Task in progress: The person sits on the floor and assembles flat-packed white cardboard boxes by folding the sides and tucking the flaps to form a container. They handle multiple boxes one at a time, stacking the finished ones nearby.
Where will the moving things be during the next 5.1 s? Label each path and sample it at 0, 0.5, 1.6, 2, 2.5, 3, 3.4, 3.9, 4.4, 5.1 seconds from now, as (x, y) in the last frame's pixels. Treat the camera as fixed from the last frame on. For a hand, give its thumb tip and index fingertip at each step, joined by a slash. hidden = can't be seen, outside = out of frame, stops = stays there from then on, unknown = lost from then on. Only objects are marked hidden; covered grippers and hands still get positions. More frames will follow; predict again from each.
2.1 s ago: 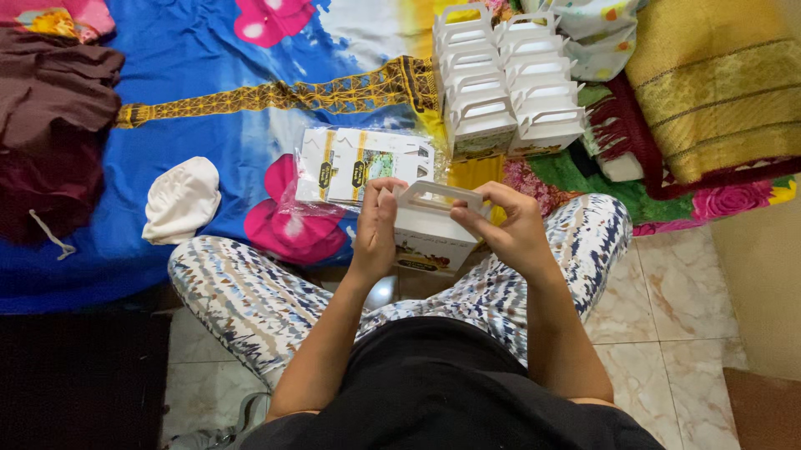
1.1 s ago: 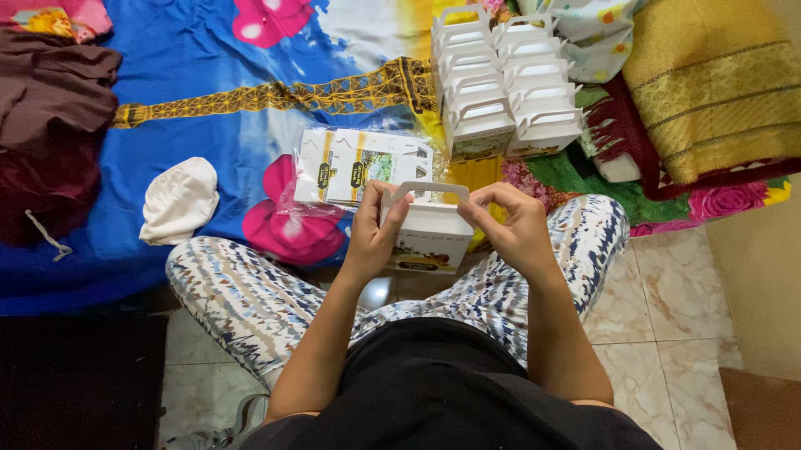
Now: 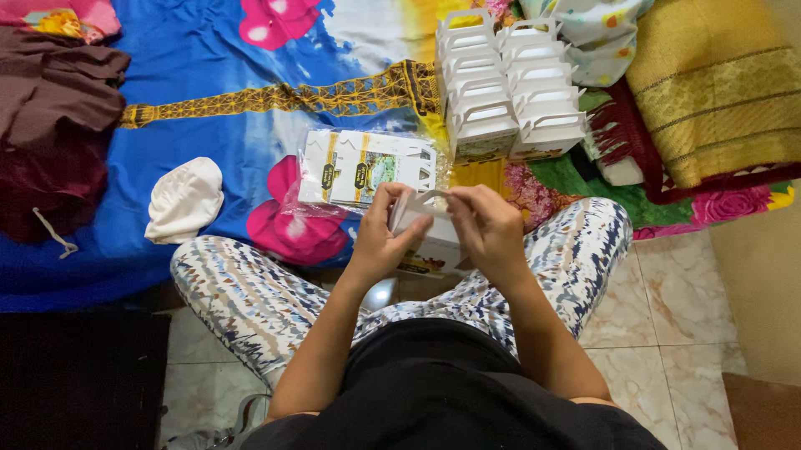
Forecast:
white cardboard box with handle: (429, 236) (432, 239) (434, 243) (434, 245) (438, 247) (414, 177) (441, 204) (436, 233) stops
left hand: (425, 220)/(411, 201) (410, 207)/(408, 190) (417, 212)/(419, 202) (422, 214)/(420, 202) (426, 223)/(430, 208) (428, 223)/(400, 191) (455, 244)/(412, 193) (414, 206)/(410, 184) (419, 218)/(408, 194) (421, 219)/(421, 202)
right hand: (449, 199)/(448, 192) (448, 208)/(447, 203) (432, 216)/(434, 210) (437, 215)/(439, 210) (450, 208)/(455, 208) (491, 171)/(495, 170) (470, 189)/(467, 183) (448, 209)/(446, 198) (445, 205)/(446, 200) (438, 209)/(438, 206)

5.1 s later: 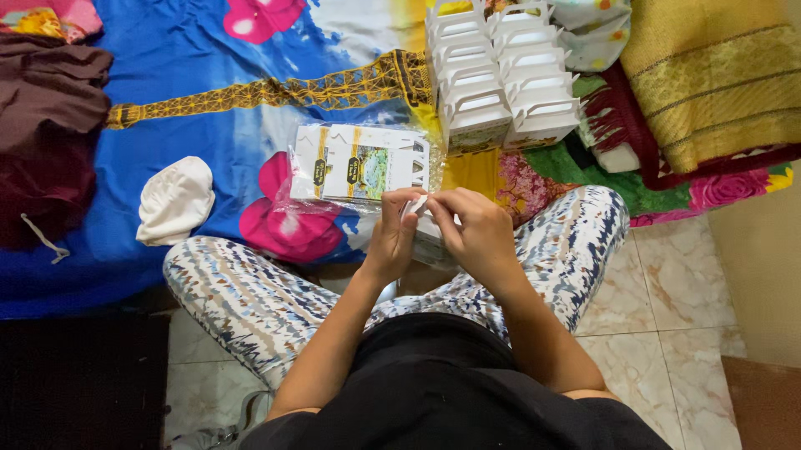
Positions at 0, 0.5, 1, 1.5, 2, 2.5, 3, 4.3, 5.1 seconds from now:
white cardboard box with handle: (431, 230) (423, 229) (417, 186) (469, 89) (472, 72) (481, 65) (492, 9) (476, 56) (476, 56)
longer row of assembled white boxes: (467, 74) (467, 74) (467, 74) (467, 74) (467, 74) outside outside outside outside
shorter row of assembled white boxes: (533, 75) (533, 75) (533, 75) (533, 75) (533, 75) (533, 75) (533, 75) (529, 7) outside
left hand: (413, 214)/(414, 196) (423, 238)/(412, 199) (418, 223)/(409, 183) (444, 177)/(424, 145) (445, 164)/(419, 131) (393, 8)/(397, 9) outside/(440, 7) (501, 30)/(492, 19) (438, 45)/(435, 36)
right hand: (430, 203)/(430, 200) (435, 197)/(439, 196) (433, 196)/(435, 189) (547, 94)/(542, 89) (478, 168)/(492, 154) (467, 150)/(462, 152) (471, 149)/(465, 148) (511, 120)/(516, 119) (507, 143)/(525, 129)

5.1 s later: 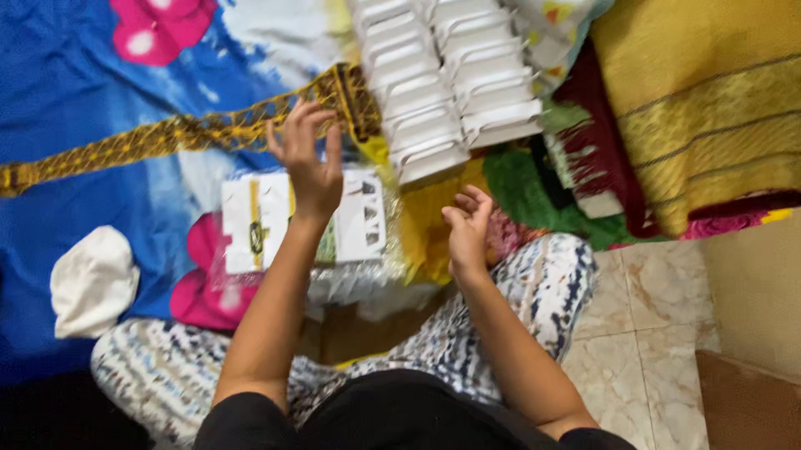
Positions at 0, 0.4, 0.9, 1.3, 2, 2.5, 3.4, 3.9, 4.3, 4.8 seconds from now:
white cardboard box with handle: (330, 225) (361, 218) (348, 226) (350, 226) (345, 313) (319, 350) (354, 361) (355, 357) (357, 347) (352, 406)
left hand: (338, 129)/(332, 116) (339, 247)/(308, 223) (329, 248)/(297, 241) (341, 250)/(353, 248) (338, 290)/(291, 249) (373, 377)/(276, 261) (310, 305)/(328, 273) (329, 309)/(309, 280) (356, 326)/(309, 273) (338, 377)/(304, 303)
right hand: (448, 211)/(467, 190) (412, 228)/(430, 211) (416, 221)/(420, 215) (416, 235)/(413, 223) (424, 280)/(419, 259) (381, 338)/(381, 274) (394, 303)/(402, 251) (406, 286)/(404, 262) (406, 288)/(407, 257) (410, 366)/(415, 302)

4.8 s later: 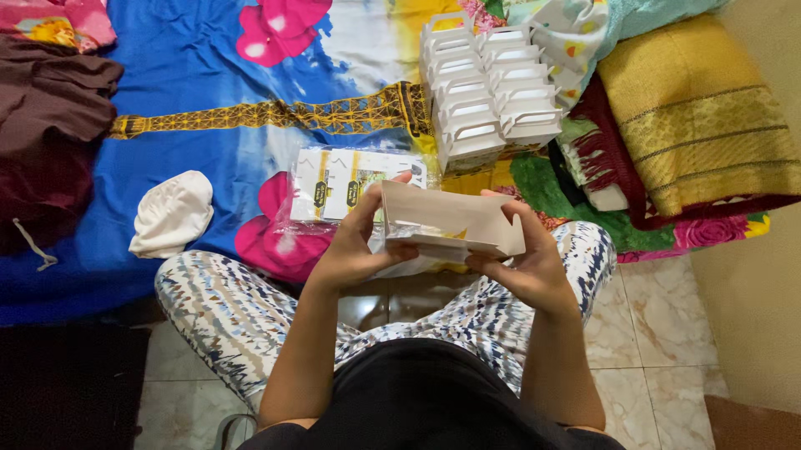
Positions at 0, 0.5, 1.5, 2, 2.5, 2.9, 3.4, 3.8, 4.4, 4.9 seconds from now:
white cardboard box with handle: (448, 226) (458, 219) (462, 223) (471, 237) (458, 229) (463, 232) (454, 231) stops
left hand: (413, 258)/(404, 184) (421, 251)/(378, 192) (425, 261)/(396, 206) (413, 266)/(428, 245) (416, 264)/(405, 225) (423, 266)/(407, 228) (411, 260)/(397, 229) (414, 259)/(411, 232) (416, 252)/(419, 206) (413, 240)/(417, 218)
right hand: (471, 266)/(489, 205) (484, 262)/(556, 205) (480, 262)/(535, 213) (485, 260)/(540, 213) (481, 269)/(496, 254) (483, 271)/(492, 260) (490, 270)/(517, 240) (490, 261)/(502, 241) (488, 227)/(484, 216) (489, 230)/(489, 224)

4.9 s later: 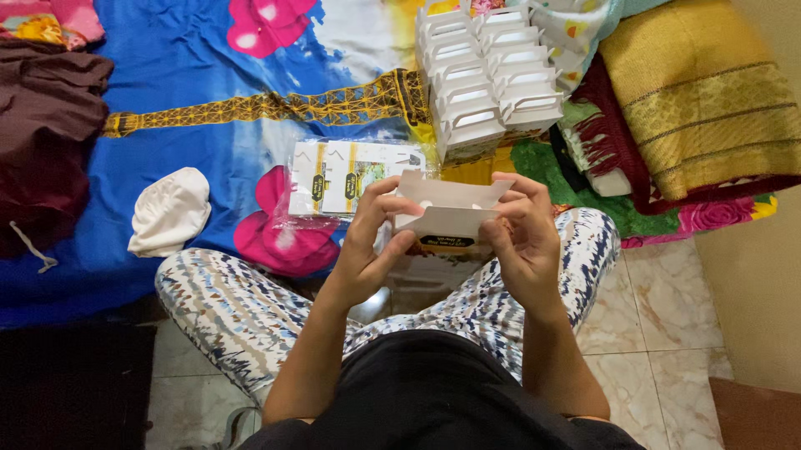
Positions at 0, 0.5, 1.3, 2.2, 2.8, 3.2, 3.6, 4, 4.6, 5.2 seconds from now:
white cardboard box with handle: (447, 222) (444, 221) (447, 220) (439, 196) (441, 195) (443, 192) (438, 191) (437, 192) (429, 173) (445, 217)
left hand: (410, 235)/(413, 212) (419, 247)/(408, 231) (410, 238)/(407, 227) (428, 237)/(419, 210) (431, 233)/(422, 205) (437, 231)/(419, 205) (432, 227)/(413, 202) (433, 227)/(413, 201) (444, 226)/(383, 218) (418, 227)/(380, 162)
right hand: (488, 222)/(488, 216) (471, 236)/(474, 231) (455, 249)/(472, 217) (422, 270)/(426, 230) (430, 265)/(432, 222) (449, 238)/(456, 196) (476, 220)/(479, 177) (458, 246)/(449, 192) (431, 256)/(462, 184) (470, 225)/(470, 202)

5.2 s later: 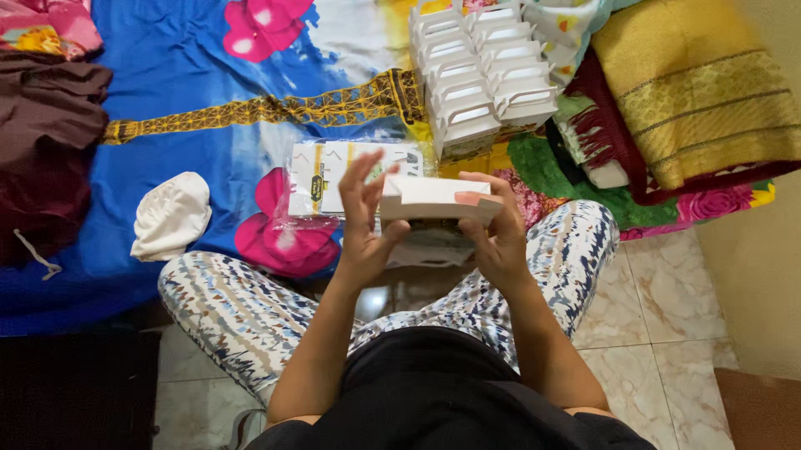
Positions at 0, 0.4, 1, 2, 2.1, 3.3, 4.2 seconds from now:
white cardboard box with handle: (436, 212) (427, 227) (425, 223) (429, 224) (429, 224) (416, 205) (415, 206)
left hand: (408, 223)/(369, 160) (395, 205)/(397, 201) (417, 232)/(384, 193) (409, 224)/(408, 212) (412, 225)/(409, 211) (422, 250)/(422, 238) (412, 242)/(411, 230)
right hand: (461, 219)/(460, 197) (460, 205)/(454, 193) (443, 219)/(449, 200) (457, 214)/(458, 205) (456, 214)/(458, 203) (476, 202)/(485, 202) (471, 203)/(476, 191)

